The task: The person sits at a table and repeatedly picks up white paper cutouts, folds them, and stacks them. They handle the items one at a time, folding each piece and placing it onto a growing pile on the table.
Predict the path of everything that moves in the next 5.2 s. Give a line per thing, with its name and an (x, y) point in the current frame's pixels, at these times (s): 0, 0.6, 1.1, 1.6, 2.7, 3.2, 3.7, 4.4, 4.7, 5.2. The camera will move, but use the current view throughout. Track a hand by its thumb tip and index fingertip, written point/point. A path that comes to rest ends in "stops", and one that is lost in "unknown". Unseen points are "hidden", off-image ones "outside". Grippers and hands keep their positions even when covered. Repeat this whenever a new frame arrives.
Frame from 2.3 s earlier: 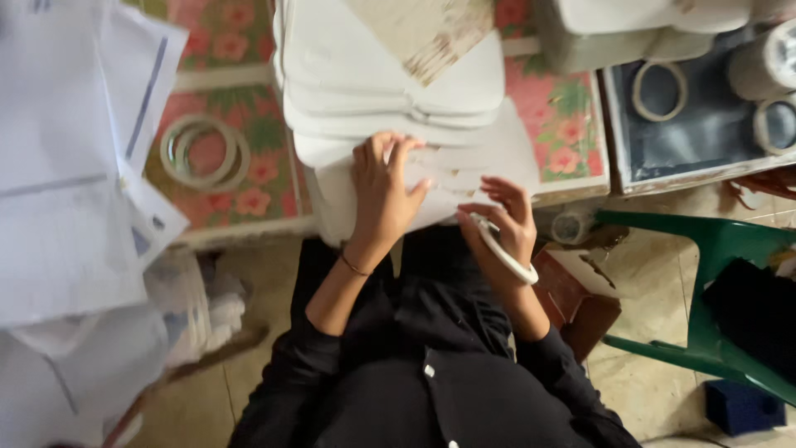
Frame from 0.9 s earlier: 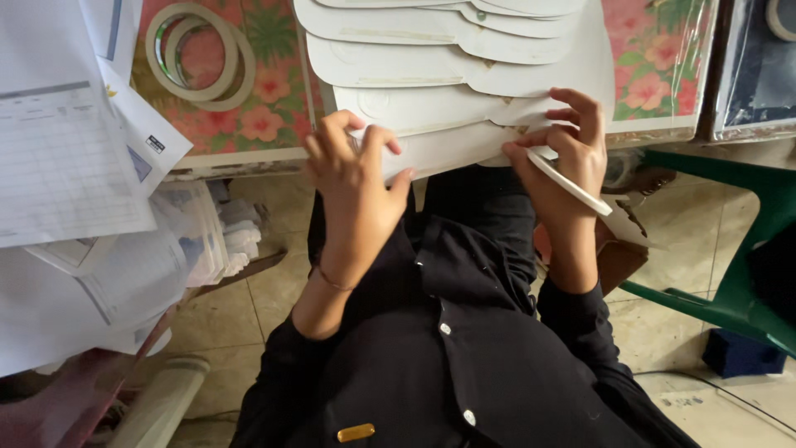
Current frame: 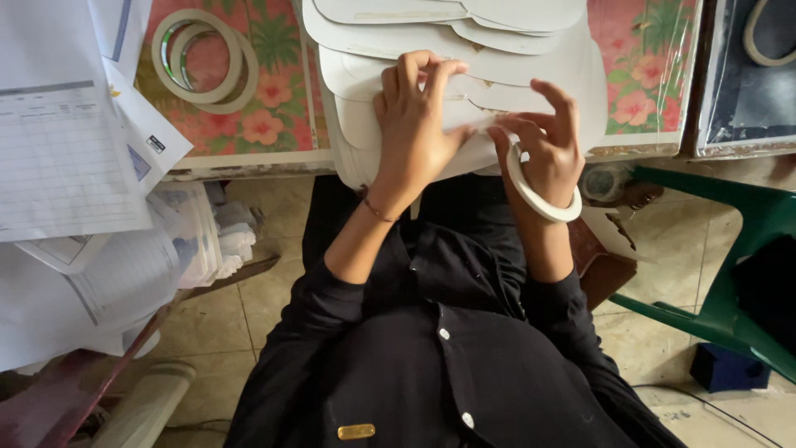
white tape roll: (542, 183) (510, 214) (494, 216) (559, 191) (542, 199) (487, 213) (578, 194) (565, 175) (554, 168) (537, 196)
left hand: (473, 132)/(458, 73) (425, 121)/(414, 73) (412, 181)/(402, 128) (441, 172)/(437, 109) (480, 125)/(456, 75) (394, 179)/(392, 121) (414, 184)/(404, 118) (447, 86)/(472, 65) (470, 120)/(470, 64) (478, 124)/(467, 70)
right hand: (494, 121)/(500, 127) (450, 174)/(455, 173) (430, 171)/(440, 175) (502, 146)/(521, 150) (500, 135)/(500, 141) (423, 179)/(429, 178) (511, 150)/(525, 152) (510, 123)/(519, 114) (499, 118)/(508, 96) (497, 139)/(497, 140)

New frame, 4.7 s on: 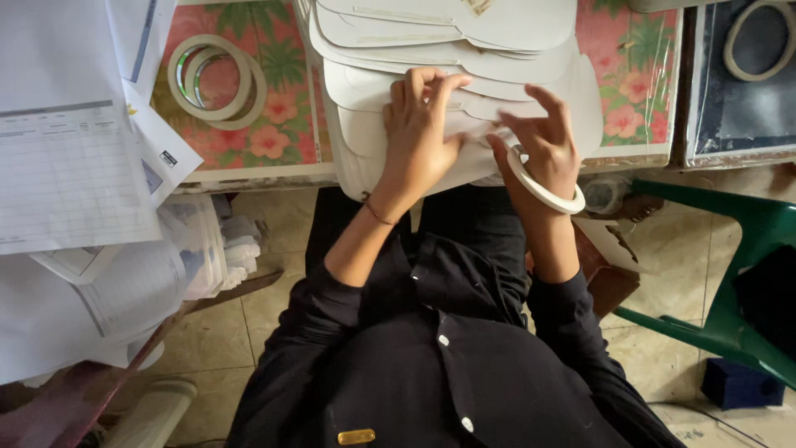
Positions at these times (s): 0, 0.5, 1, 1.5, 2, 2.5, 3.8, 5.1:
white tape roll: (545, 179) (530, 205) (491, 221) (545, 214) (563, 190) (547, 168) (705, 69) (662, 46)
stack of white paper cutouts: (448, 75) (450, 83) (451, 92) (453, 88) (450, 78) (446, 57) (449, 33) outside
left hand: (465, 136)/(464, 83) (473, 139)/(461, 90) (406, 192)/(395, 133) (417, 196)/(397, 139) (456, 181)/(453, 123) (458, 145)/(462, 63) (482, 123)/(462, 85) (479, 125)/(470, 87)
right hand: (492, 133)/(500, 113) (490, 152)/(490, 153) (430, 191)/(439, 189) (485, 171)/(491, 172) (510, 157)/(528, 154) (500, 121)/(506, 119) outside outside

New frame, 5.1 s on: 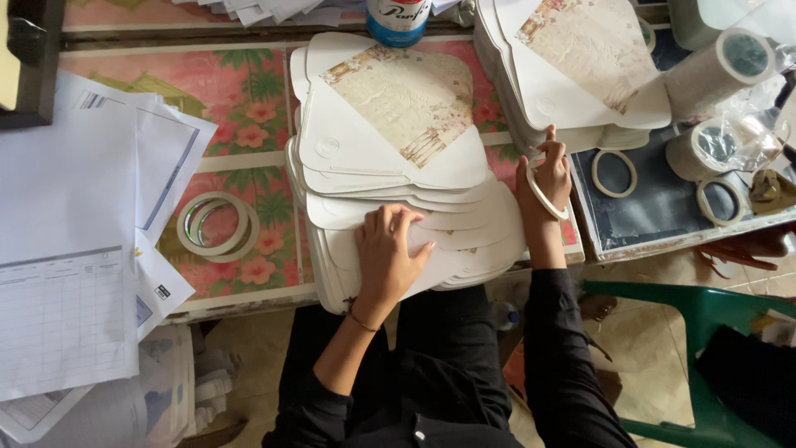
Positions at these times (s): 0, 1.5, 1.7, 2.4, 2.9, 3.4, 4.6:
white tape roll: (546, 189) (548, 194) (548, 195) (549, 194) (548, 195) (582, 175) (594, 157)
stack of white paper cutouts: (398, 168) (400, 170) (400, 171) (400, 171) (399, 171) (401, 171) (395, 187)
right hand: (522, 162)/(542, 152) (522, 163)/(543, 152) (521, 164)/(543, 151) (523, 164)/(543, 150) (523, 164)/(544, 152) (550, 131)/(602, 108) (530, 130)/(563, 107)

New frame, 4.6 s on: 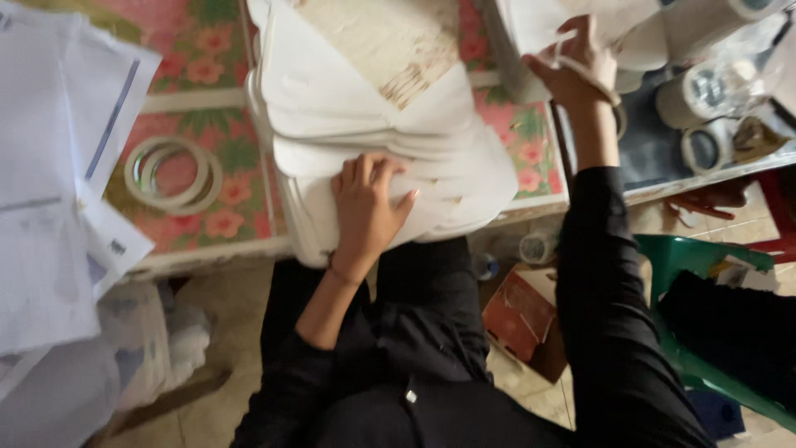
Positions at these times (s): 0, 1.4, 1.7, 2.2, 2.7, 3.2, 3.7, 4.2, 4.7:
white tape roll: (592, 90) (511, 225) (501, 227) (488, 212) (473, 229) (444, 252) (460, 251) (488, 233) (492, 225)
stack of white paper cutouts: (377, 118) (385, 147) (383, 143) (384, 139) (382, 145) (382, 147) (389, 159) (381, 152) (389, 128)
left hand: (414, 195)/(401, 172) (381, 247)/(359, 203) (413, 230)/(391, 174) (391, 189)/(400, 149) (422, 196)/(391, 153) (353, 196)/(334, 160) (363, 245)/(337, 191) (400, 231)/(385, 180) (391, 143)/(389, 151)
right hand: (526, 57)/(565, 30) (455, 201)/(469, 201) (451, 209)/(467, 202) (435, 186)/(440, 181) (429, 193)/(434, 196) (388, 232)/(392, 230) (403, 221)/(409, 216) (440, 208)/(454, 207) (451, 179)/(453, 176)

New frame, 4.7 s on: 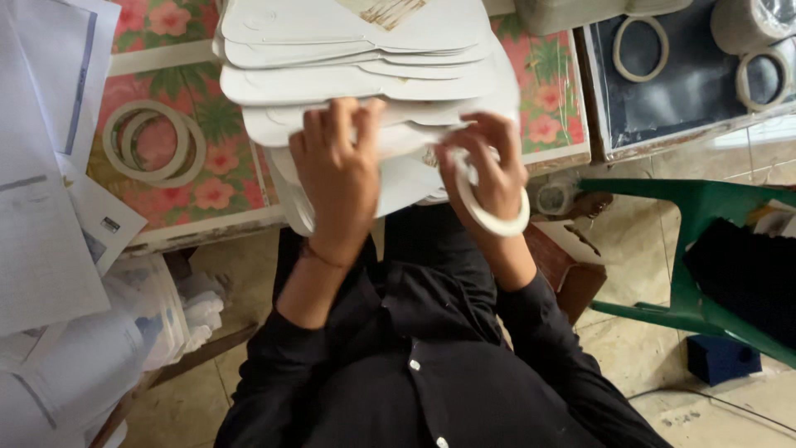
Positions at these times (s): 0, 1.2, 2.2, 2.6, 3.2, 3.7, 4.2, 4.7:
white tape roll: (491, 195) (460, 227) (495, 204) (486, 198) (474, 213) (433, 237) (517, 209) (435, 231)
stack of white paper cutouts: (369, 90) (371, 115) (376, 108) (373, 104) (376, 108) (378, 109) (375, 111) (377, 101)
left hand: (373, 107)/(372, 116) (371, 161)/(345, 127) (386, 205)/(364, 146) (376, 152)/(388, 135) (408, 172)/(382, 130) (350, 206)/(329, 154) (358, 221)/(329, 164) (353, 222)/(329, 167)
right hand: (444, 146)/(446, 141) (401, 201)/(406, 200) (436, 176)/(453, 175) (432, 156)/(439, 152) (425, 170)/(427, 173) (373, 216)/(376, 211) (456, 165)/(466, 166) (369, 212)/(376, 206)

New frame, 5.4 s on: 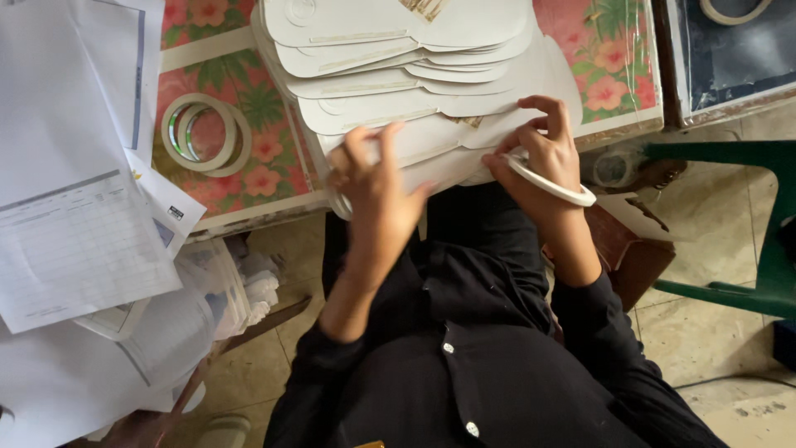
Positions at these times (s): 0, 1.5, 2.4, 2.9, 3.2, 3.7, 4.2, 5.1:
white tape roll: (549, 179) (480, 206) (532, 172) (557, 161) (528, 162) (533, 171) (500, 203) (545, 166)
left hand: (429, 190)/(399, 128) (372, 169)/(340, 116) (427, 171)/(390, 112) (400, 83)/(412, 86) (430, 131)/(426, 100) (460, 130)/(426, 89) (415, 148)/(392, 97) (400, 183)/(369, 131)
right hand: (488, 159)/(504, 150) (414, 184)/(420, 182) (474, 146)/(491, 144) (487, 97)/(507, 99) (476, 130)/(474, 127) (481, 125)/(480, 129) (432, 179)/(438, 175) (487, 146)/(498, 140)

